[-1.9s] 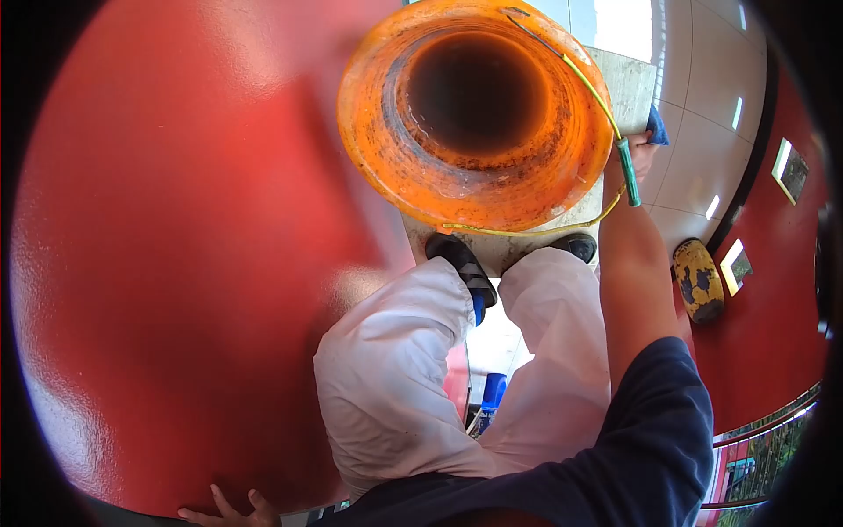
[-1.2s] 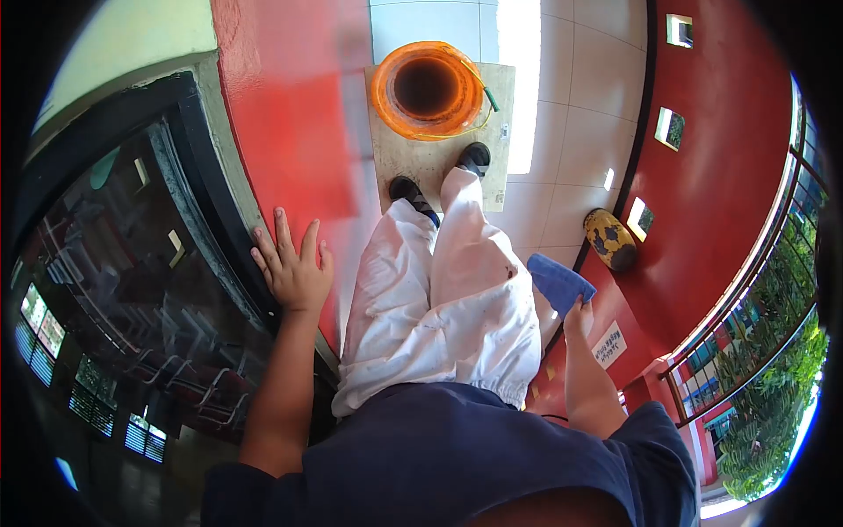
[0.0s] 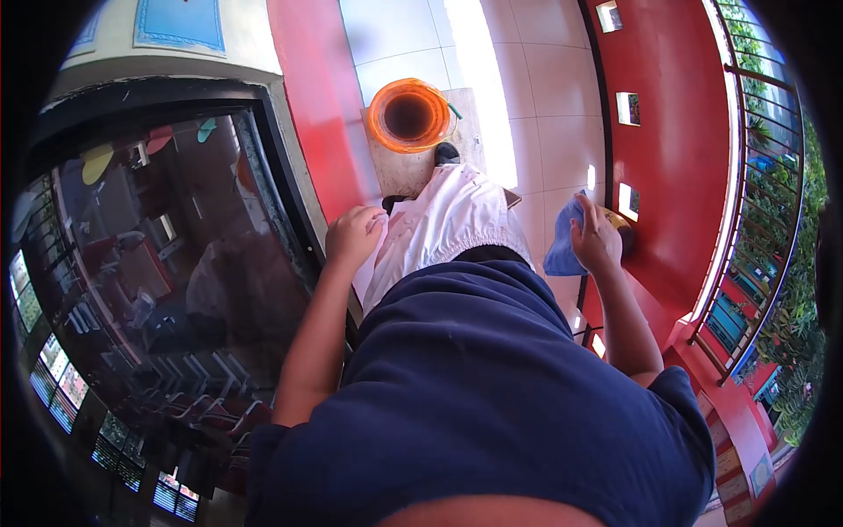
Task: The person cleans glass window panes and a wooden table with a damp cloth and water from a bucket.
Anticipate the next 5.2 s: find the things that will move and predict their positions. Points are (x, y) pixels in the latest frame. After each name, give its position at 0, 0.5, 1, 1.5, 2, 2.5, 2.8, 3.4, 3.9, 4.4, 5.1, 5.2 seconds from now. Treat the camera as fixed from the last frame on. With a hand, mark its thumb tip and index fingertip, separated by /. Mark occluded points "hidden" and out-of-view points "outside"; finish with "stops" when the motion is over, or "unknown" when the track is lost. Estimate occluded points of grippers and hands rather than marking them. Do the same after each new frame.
blue cleaning cloth: (565, 242) (523, 218) (526, 215) (516, 160) (488, 134) (521, 133) (424, 83) (257, 285) (224, 308) hidden outside outside
left hand: (382, 224)/(381, 211) (429, 245)/(425, 237) (379, 265)/(388, 264) (385, 247)/(387, 240) (398, 230)/(398, 220) (355, 279)/(345, 263) (340, 326)/(303, 297) (261, 341)/(233, 320) (356, 392)/(300, 388) outside outside outside
right hand: (579, 221)/(582, 195) (521, 241)/(522, 240) (535, 244)/(532, 247) (507, 179)/(509, 175) (487, 170)/(492, 163) (523, 134)/(517, 121) (450, 123)/(417, 106) (307, 267)/(296, 214) (213, 233)/(183, 249) unknown

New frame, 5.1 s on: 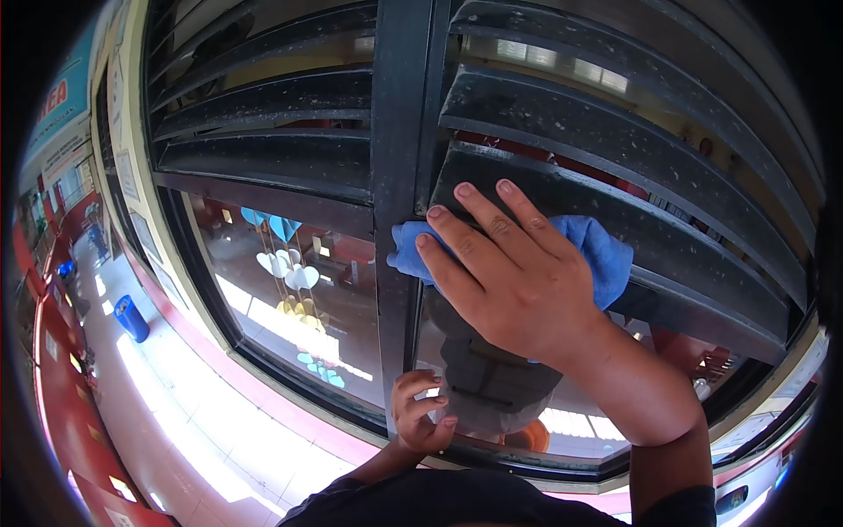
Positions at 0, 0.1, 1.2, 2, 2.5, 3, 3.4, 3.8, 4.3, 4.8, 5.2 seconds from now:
blue cleaning cloth: (586, 253) (449, 279) (437, 411) (469, 443) (496, 466) (487, 443) (481, 420) (519, 448) (579, 449) (641, 454) (730, 439)
left hand: (459, 415)/(442, 395) (468, 400)/(440, 364) (419, 423)/(430, 393) (439, 425)/(442, 410) (450, 433)/(459, 432) (430, 412)/(442, 418) (489, 391)/(503, 396) (529, 412)/(540, 418) (587, 425)/(598, 429) (599, 511)/(627, 512) (561, 467)/(576, 458)
right hand: (452, 267)/(441, 243) (470, 270)/(445, 244) (489, 420)/(482, 385) (533, 428)/(504, 426) (538, 435)/(537, 421) (563, 427)/(557, 414) (518, 444)/(523, 427) (544, 458)/(535, 463) (587, 469)/(582, 463) (672, 467)/(647, 442) (748, 482)/(759, 427)

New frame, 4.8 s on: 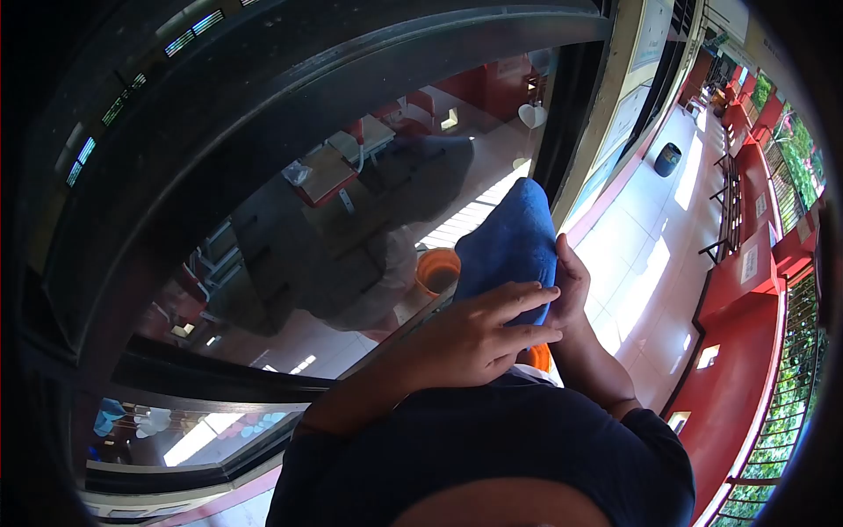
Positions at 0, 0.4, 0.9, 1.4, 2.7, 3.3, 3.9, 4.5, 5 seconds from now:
blue cleaning cloth: (510, 253) (620, 164) (61, 296) (88, 280) (143, 83) (239, 5) outside outside (613, 4)
left hand: (526, 351)/(558, 334) (394, 399)/(378, 401) (244, 420)/(230, 412) (266, 390)/(248, 380) (249, 398)/(228, 387) (231, 381)/(202, 383) (250, 360)/(204, 370) (256, 361)/(201, 374) (253, 352)/(203, 372)
right hand: (568, 230)/(508, 227) (708, 204)/(658, 122) (124, 378)/(52, 363) (125, 396)/(54, 309) (160, 366)/(99, 157) (252, 113)/(252, 85) outside outside outside

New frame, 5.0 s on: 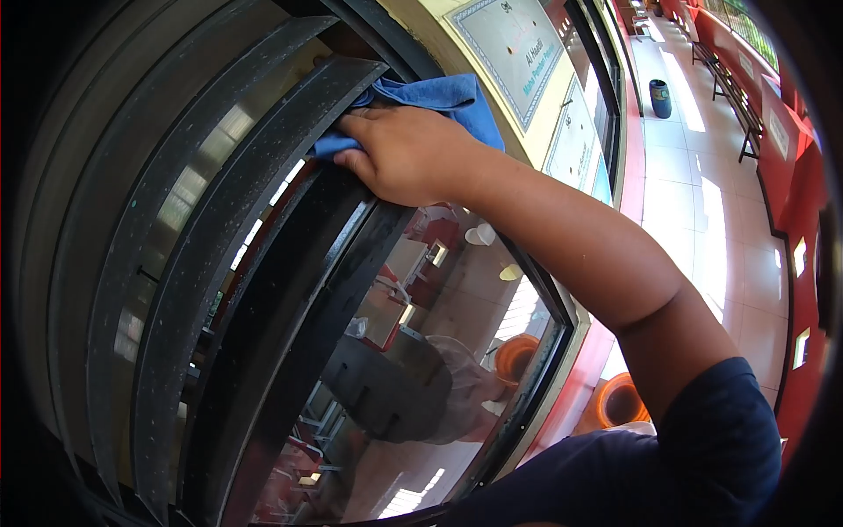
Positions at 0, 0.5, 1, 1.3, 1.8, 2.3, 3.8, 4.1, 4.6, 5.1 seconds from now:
blue cleaning cloth: (421, 103) (389, 112) (406, 102) (467, 150) (519, 102) (319, 247) outside outside (185, 526) (182, 519)
left hand: (323, 525)/outside outside (322, 526)/outside outside outside outside outside stops
right hand: (342, 162)/(351, 131) (387, 159)/(396, 132) (363, 140)/(392, 145) (449, 95)/(453, 111) (515, 109)/(498, 91) (327, 281)/(339, 264) outside outside outside outside

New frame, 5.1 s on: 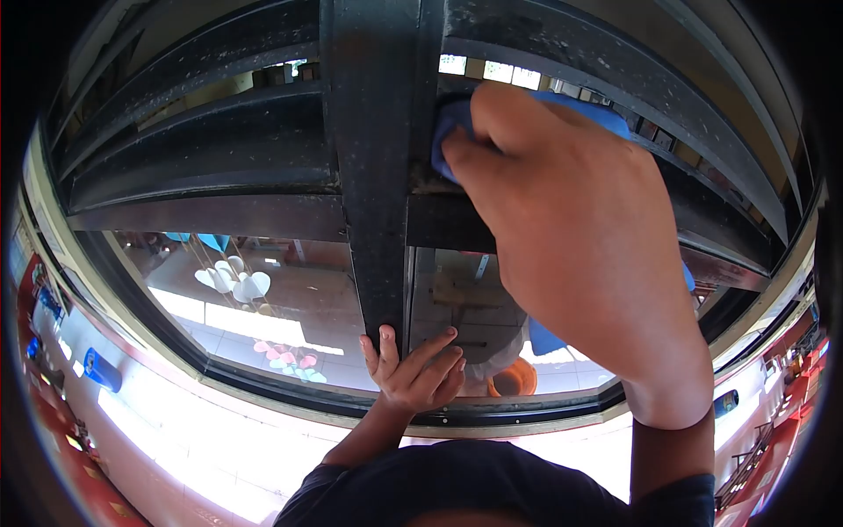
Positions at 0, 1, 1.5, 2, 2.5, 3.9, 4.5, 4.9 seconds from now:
blue cleaning cloth: (560, 121) (521, 137) (534, 285) (515, 267) (531, 309) (562, 163) (576, 160) (575, 164)
left hand: (453, 357)/(452, 352) (453, 359)/(450, 351) (450, 363)/(449, 355) (453, 365)/(451, 356) (452, 364)/(452, 356) (453, 354)/(448, 349) (405, 398)/(388, 390) (422, 396)/(403, 379)
right hand: (510, 192)/(483, 161) (526, 190)/(491, 148) (506, 129)/(485, 103) (496, 140)/(478, 106) (510, 181)/(462, 114) (427, 179)/(470, 147) (448, 198)/(490, 181) (511, 272)/(518, 251)

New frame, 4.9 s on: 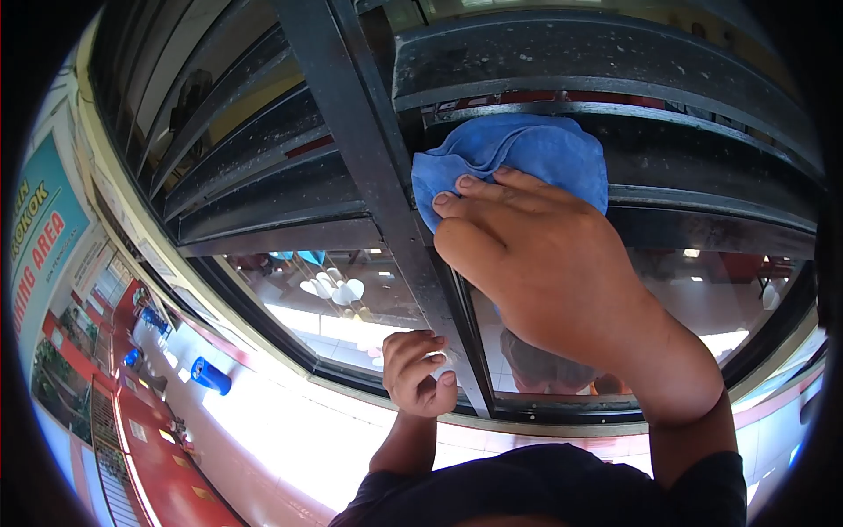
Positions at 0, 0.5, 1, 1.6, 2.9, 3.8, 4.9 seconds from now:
blue cleaning cloth: (511, 161) (479, 352) (442, 361) (520, 183) (810, 208) hidden (812, 247)
left hand: (452, 368)/(439, 353) (480, 358)/(492, 329) (416, 325)/(419, 270) (586, 201)/(509, 137) unknown
right hand: (468, 257)/(468, 240) (514, 431)/(492, 431) (572, 465)/(554, 453) (804, 215)/(804, 202) unknown

